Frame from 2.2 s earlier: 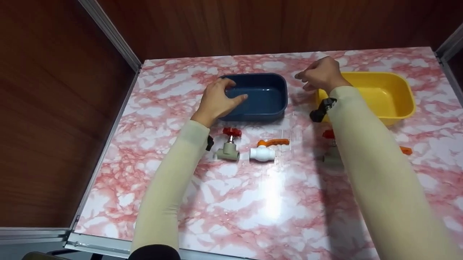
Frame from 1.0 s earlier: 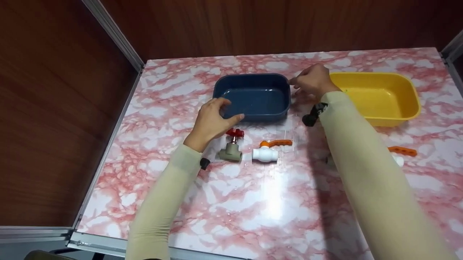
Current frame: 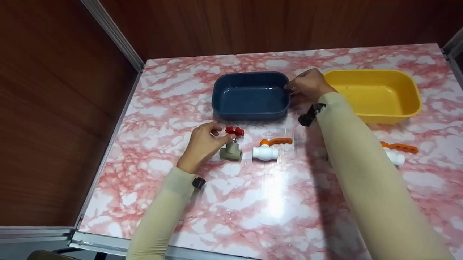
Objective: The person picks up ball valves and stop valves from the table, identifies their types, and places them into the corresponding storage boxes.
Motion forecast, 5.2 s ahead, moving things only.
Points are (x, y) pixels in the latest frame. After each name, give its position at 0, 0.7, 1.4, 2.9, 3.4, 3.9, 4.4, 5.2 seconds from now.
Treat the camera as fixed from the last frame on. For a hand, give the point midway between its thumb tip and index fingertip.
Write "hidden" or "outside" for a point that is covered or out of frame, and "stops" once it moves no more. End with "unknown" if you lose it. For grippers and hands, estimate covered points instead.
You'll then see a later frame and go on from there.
gray stop valve with red handwheel: (232, 145) (232, 146) (233, 147) (230, 140) (230, 140) (229, 139) (228, 138) (226, 135)
left hand: (231, 132) (237, 141) (240, 145) (236, 138) (236, 137) (235, 137) (234, 137) (232, 133)

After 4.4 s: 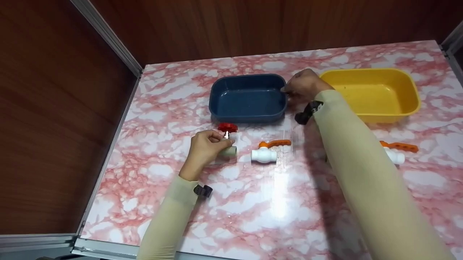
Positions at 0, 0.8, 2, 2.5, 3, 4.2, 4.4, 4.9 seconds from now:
gray stop valve with red handwheel: (226, 142) (224, 138) (224, 136) (223, 134) (222, 131) (221, 127) stops
left hand: (233, 140) (230, 136) (229, 134) (229, 132) (228, 130) (228, 126) stops

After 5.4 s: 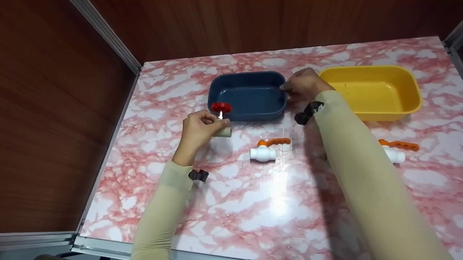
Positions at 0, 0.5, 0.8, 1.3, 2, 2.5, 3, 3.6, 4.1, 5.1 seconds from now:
gray stop valve with red handwheel: (220, 121) (220, 120) (221, 119) (222, 116) (224, 113) (226, 110) (225, 106) (225, 103) (225, 101) (225, 97)
left hand: (227, 120) (227, 119) (228, 118) (229, 115) (232, 112) (232, 109) (232, 106) (232, 102) (232, 100) (231, 96)

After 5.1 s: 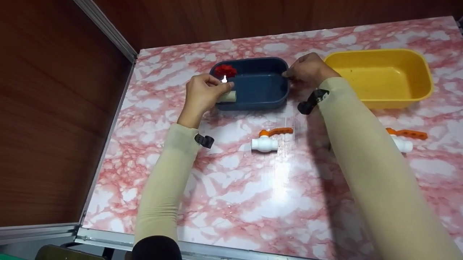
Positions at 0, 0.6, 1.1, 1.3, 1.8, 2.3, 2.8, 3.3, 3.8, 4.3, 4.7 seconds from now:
gray stop valve with red handwheel: (224, 85) (226, 84) (227, 82) (227, 81) (228, 80) (228, 79) (229, 78) stops

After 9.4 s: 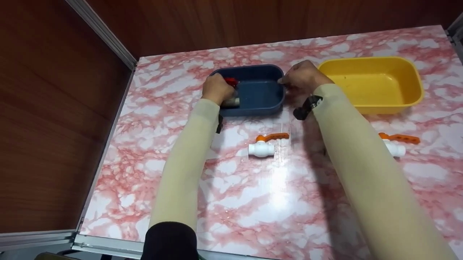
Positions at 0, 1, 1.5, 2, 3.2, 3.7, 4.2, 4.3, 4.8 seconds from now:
left hand: (232, 86) (233, 87) (223, 75) (210, 75) (212, 83) stops
right hand: (285, 79) (284, 79) (284, 80) (285, 79) (285, 76) (296, 78) (302, 84) (305, 86) (312, 90)

